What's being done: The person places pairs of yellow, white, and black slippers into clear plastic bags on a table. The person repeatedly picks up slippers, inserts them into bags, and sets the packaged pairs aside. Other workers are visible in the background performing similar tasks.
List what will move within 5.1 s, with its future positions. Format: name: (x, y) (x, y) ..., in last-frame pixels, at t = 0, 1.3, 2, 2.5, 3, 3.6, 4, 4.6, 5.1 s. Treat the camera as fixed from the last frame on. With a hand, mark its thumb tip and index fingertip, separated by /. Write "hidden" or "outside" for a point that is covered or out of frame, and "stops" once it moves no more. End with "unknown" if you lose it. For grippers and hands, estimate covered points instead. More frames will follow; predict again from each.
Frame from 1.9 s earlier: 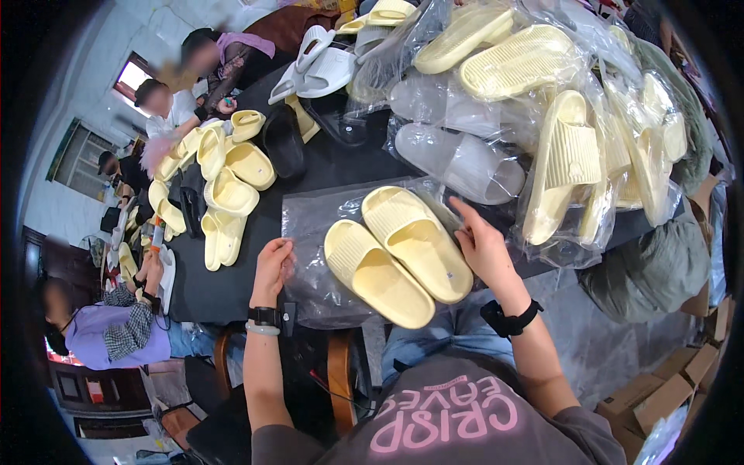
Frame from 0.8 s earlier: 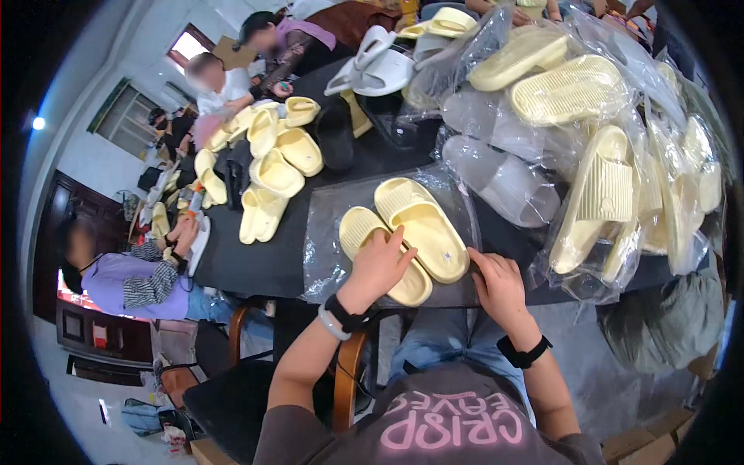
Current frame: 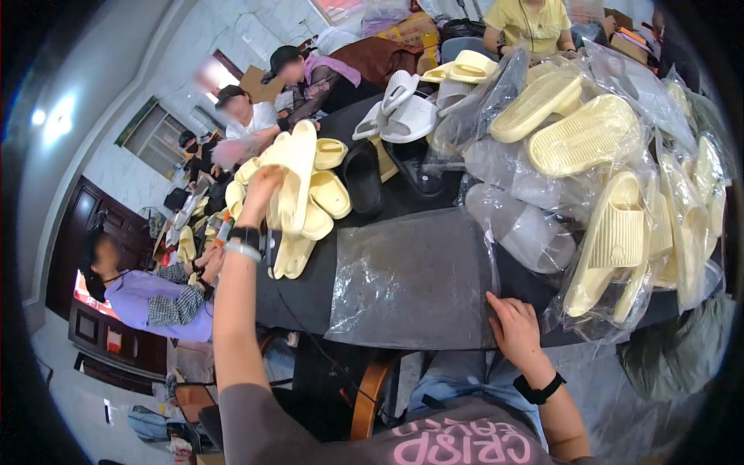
pair of yellow slippers: (291, 180) (283, 165) stops
pair of yellow slippers: (618, 246) (618, 246) (629, 258) (413, 280) (421, 278) (422, 281) (411, 288) stops
clear plastic bag: (613, 253) (613, 253) (616, 240) (414, 280) (412, 281) (411, 285) (403, 293) stops
left hand: (280, 175)/(280, 168) (411, 315)/(402, 287) (413, 315)/(403, 286) (420, 320)/(410, 289) (414, 319)/(406, 292) (330, 303)/(329, 294) (327, 329)/(323, 319) (360, 297)/(352, 281) (365, 298)/(355, 280)
right hand: (495, 320)/(491, 295) (611, 311)/(649, 293) (631, 342)/(659, 329) (462, 288)/(436, 260) (487, 326)/(496, 298) (468, 329)/(477, 318) (468, 312)/(472, 300) (456, 274)/(466, 232) (459, 294)/(445, 290)

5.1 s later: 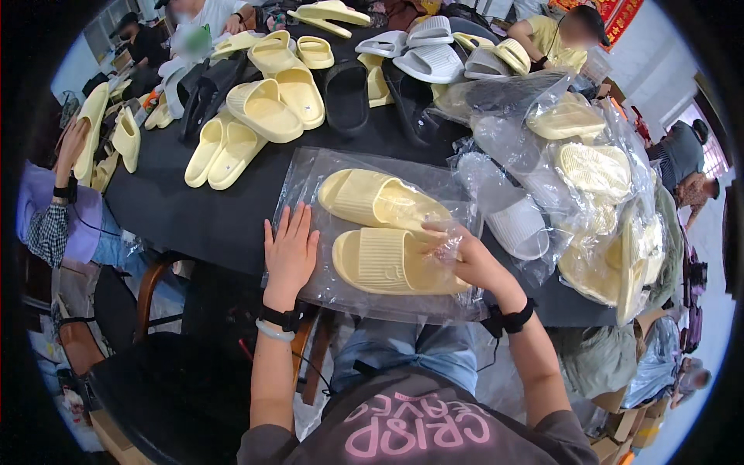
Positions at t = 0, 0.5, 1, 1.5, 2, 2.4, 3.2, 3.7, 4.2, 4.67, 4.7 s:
pair of yellow slippers: (389, 232) (392, 233) (483, 275) (427, 295) (381, 238) (395, 247) (373, 224) (252, 49) (259, 39) stops
clear plastic bag: (378, 238) (380, 234) (364, 233) (376, 228) (388, 222) (380, 230) stops
left hand: (313, 233)/(306, 208) (310, 230)/(302, 206) (302, 228)/(292, 203) (294, 229)/(291, 205) (293, 225)/(294, 205) (297, 231)/(298, 214) (384, 231)/(376, 218) (248, 41)/(245, 30) (340, 234)/(342, 200) (323, 249)/(318, 221) (323, 250)/(317, 222)
right hand: (441, 255)/(427, 246) (404, 256)/(390, 235) (497, 301)/(486, 279) (449, 378)/(450, 334) (382, 259)/(386, 251) (439, 286)/(439, 263) (440, 299)/(445, 274) (440, 303)/(443, 276) (439, 301)/(442, 275) (479, 290)/(490, 262) (490, 286)/(504, 258)

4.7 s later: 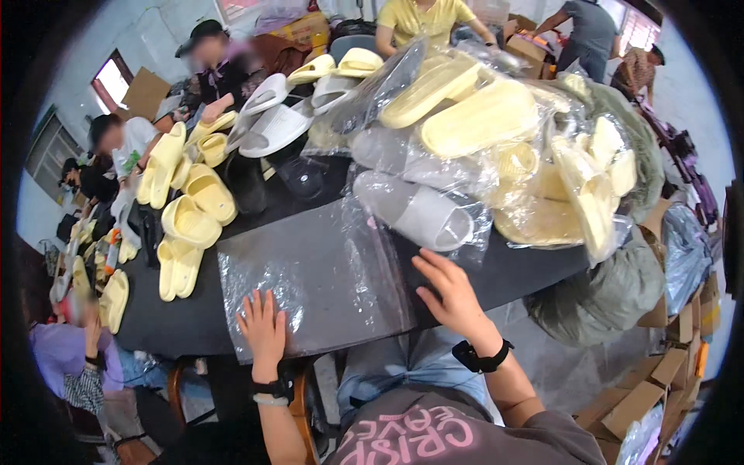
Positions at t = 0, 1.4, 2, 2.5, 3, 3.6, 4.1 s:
pair of yellow slippers: (458, 107) (420, 82) (291, 296) (297, 283) stops
clear plastic bag: (460, 107) (433, 74) (294, 301) (312, 290) stops
left hand: (279, 314)/(266, 293) (288, 311)/(273, 291) (294, 328)/(280, 308) (243, 326)/(231, 313) (235, 324)/(226, 308) (233, 324)/(224, 308) (243, 305)/(236, 287)
right hand: (422, 291)/(419, 261) (439, 124)/(502, 56) (314, 365)/(276, 358) (348, 359)/(319, 319) (395, 323)/(397, 306) (351, 294)/(362, 292) (363, 291)/(338, 290)

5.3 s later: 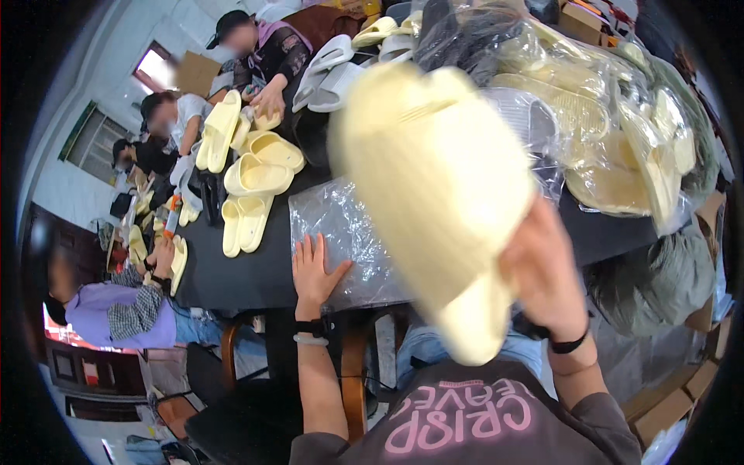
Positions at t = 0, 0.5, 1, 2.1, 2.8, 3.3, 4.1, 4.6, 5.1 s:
pair of yellow slippers: (436, 198) (389, 237) (393, 237) (314, 187) (208, 137) stops
clear plastic bag: (360, 244) (381, 235) stops
pair of white slippers: (532, 134) (532, 134) (532, 134) (532, 134) (532, 134) (532, 134) (506, 180) (408, 193) (353, 237)
clear plastic bag: (537, 145) (537, 145) (537, 145) (537, 145) (537, 145) (537, 145) (524, 190) (418, 201) (347, 245)
left hand: (345, 263)/(317, 237) (337, 267)/(317, 239) (312, 216)/(304, 202) (313, 194)/(302, 175) (327, 250)/(313, 226) (346, 266)/(331, 244) (355, 261)/(339, 239) (372, 270)/(345, 243) (361, 275)/(346, 248)
right hand: (499, 247)/(486, 223) (407, 263)/(397, 237) (449, 255)/(446, 229) (452, 264)/(444, 237) (449, 265)/(442, 241) (480, 218)/(471, 189) (517, 94)/(520, 89) (474, 66)/(462, 76) (362, 205)/(349, 187)

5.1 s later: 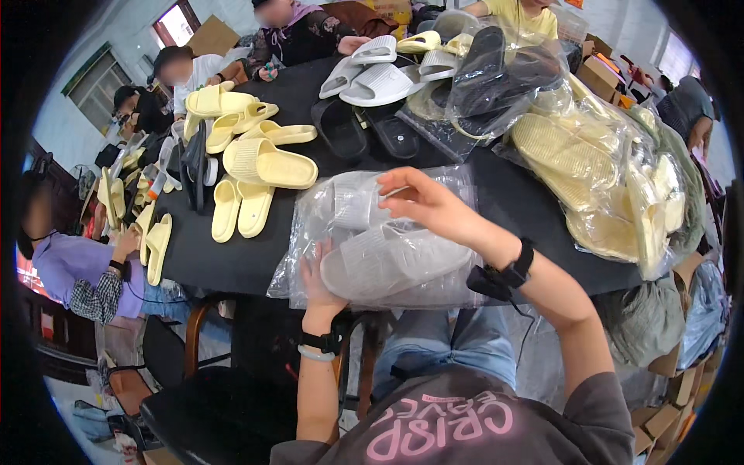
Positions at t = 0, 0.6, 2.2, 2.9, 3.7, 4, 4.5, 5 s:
pair of white slippers: (381, 235) (400, 235) (402, 255) (383, 236) (486, 262) (536, 246) (404, 277) (404, 262)
clear plastic bag: (374, 242) (398, 238) (394, 248) (394, 240) (388, 249) (398, 251) (408, 218) (408, 218)
left hand: (354, 277)/(344, 248) (276, 280)/(281, 269) (281, 298)/(271, 279) (310, 272)/(299, 245) (330, 248)/(318, 229) (337, 254)/(318, 230) (330, 274)/(321, 245) (319, 275)/(304, 249)
right hand: (391, 206)/(380, 185) (454, 275)/(458, 251) (464, 267)/(461, 260) (400, 248)/(390, 243) (492, 267)/(487, 265) (557, 258)/(547, 249) (414, 293)/(400, 284) (418, 280)/(411, 267)

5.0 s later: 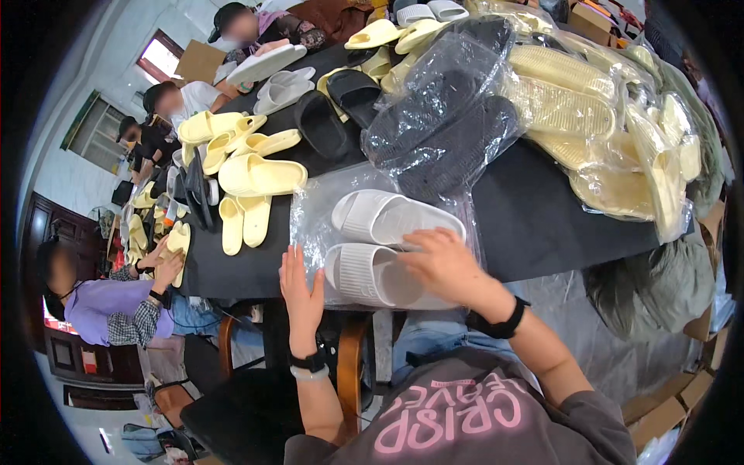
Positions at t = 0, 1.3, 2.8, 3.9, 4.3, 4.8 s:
pair of white slippers: (393, 249) (247, 139) (284, 94) stops
clear plastic bag: (381, 238) (386, 237) (384, 223) stops
pair of black slippers in a clear bag: (439, 134) (439, 134) (247, 118) (378, 228) stops
left hand: (319, 271)/(302, 248) (221, 139)/(228, 122) (220, 218)/(174, 190) (311, 210)/(309, 191) (324, 227)/(319, 205) (306, 252)/(304, 238)
right hand: (413, 265)/(404, 252) (465, 276)/(450, 260) (461, 259)/(450, 243) (471, 258)/(463, 231) (466, 275)/(448, 244) (389, 254)/(371, 242)

